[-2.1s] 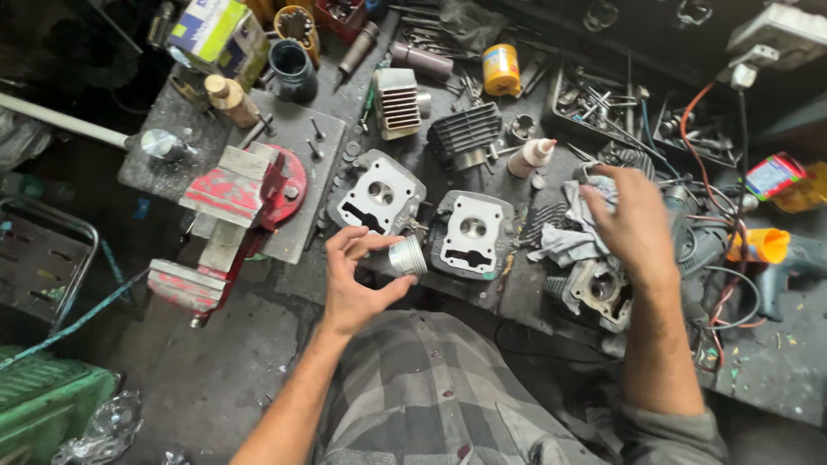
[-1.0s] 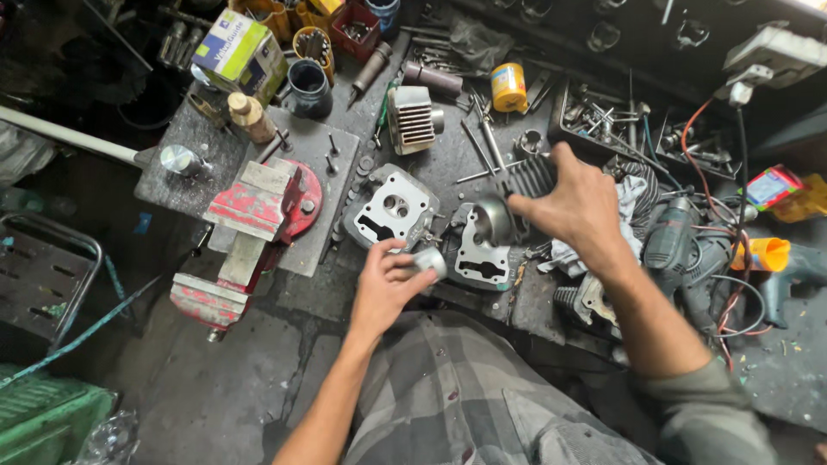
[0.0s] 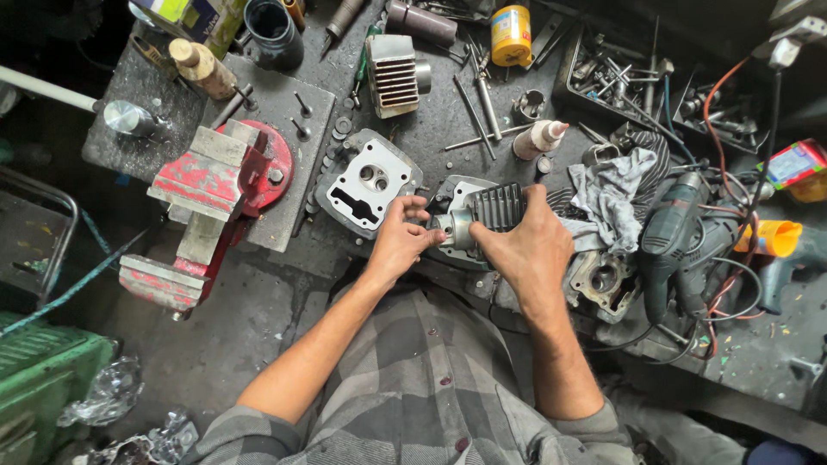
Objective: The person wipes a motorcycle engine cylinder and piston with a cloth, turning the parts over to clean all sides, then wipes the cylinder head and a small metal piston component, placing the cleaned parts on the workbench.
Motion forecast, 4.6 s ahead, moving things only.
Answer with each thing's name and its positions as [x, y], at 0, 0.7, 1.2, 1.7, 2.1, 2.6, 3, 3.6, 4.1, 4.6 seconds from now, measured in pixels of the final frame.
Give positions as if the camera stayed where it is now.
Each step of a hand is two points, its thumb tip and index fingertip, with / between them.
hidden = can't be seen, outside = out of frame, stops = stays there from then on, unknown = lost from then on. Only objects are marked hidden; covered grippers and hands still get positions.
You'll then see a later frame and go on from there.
dark finned engine cylinder: [491, 213] [486, 214] [477, 231] [477, 232] [476, 231] [474, 232] [471, 238] [470, 241] [475, 239] [475, 235]
left hand: [449, 234]/[426, 201] [453, 222]/[440, 202] [465, 245]/[436, 201] [470, 244]/[456, 193] [474, 244]/[455, 196] [477, 240]/[465, 192] [475, 237]/[476, 199] [470, 243]/[448, 190] [474, 239]/[464, 198] [471, 236]/[471, 201]
right hand: [478, 225]/[528, 193] [465, 219]/[516, 200] [486, 278]/[525, 232] [478, 281]/[519, 229] [475, 285]/[513, 232] [477, 290]/[509, 231] [485, 255]/[495, 202] [461, 224]/[492, 206] [481, 248]/[496, 200] [497, 254]/[507, 194]

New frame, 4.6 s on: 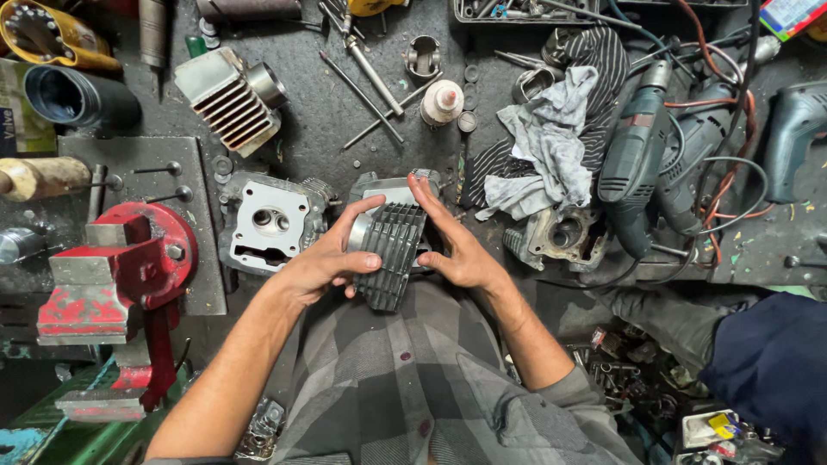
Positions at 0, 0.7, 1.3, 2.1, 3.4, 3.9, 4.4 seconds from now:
dark finned engine cylinder: [389, 253] [366, 232] [355, 242] [344, 240] [353, 68] [329, 60] [315, 66]
light grey cloth: [545, 147] [545, 147] [545, 147] [545, 147] [545, 147] [544, 143] [666, 169]
left hand: [378, 264]/[383, 203] [308, 234]/[353, 225] [304, 247]/[361, 208] [289, 232]/[340, 215] [320, 45]/[324, 45] [336, 37]/[301, 26] [346, 105]/[285, 60]
right hand: [417, 266]/[416, 187] [410, 273]/[410, 223] [363, 283]/[355, 224] [371, 248]/[366, 194] [447, 255]/[435, 237] [507, 207]/[514, 185] [760, 220]/[773, 217]

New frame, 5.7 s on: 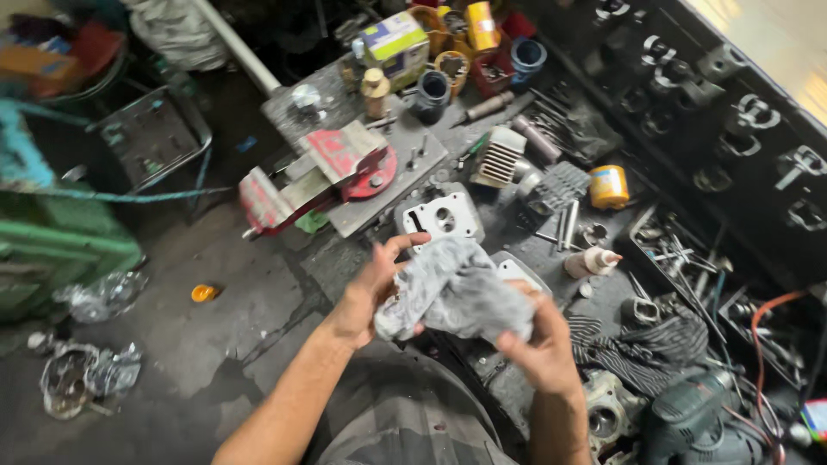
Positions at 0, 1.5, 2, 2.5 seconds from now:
light grey cloth: [452, 292] [341, 318] [312, 320] [353, 325]
left hand: [387, 268]/[428, 246] [281, 105]/[302, 39] [280, 90]/[318, 49] unknown
right hand: [510, 339]/[511, 314] [322, 310]/[339, 285] [302, 313]/[321, 289] [332, 306]/[346, 278]

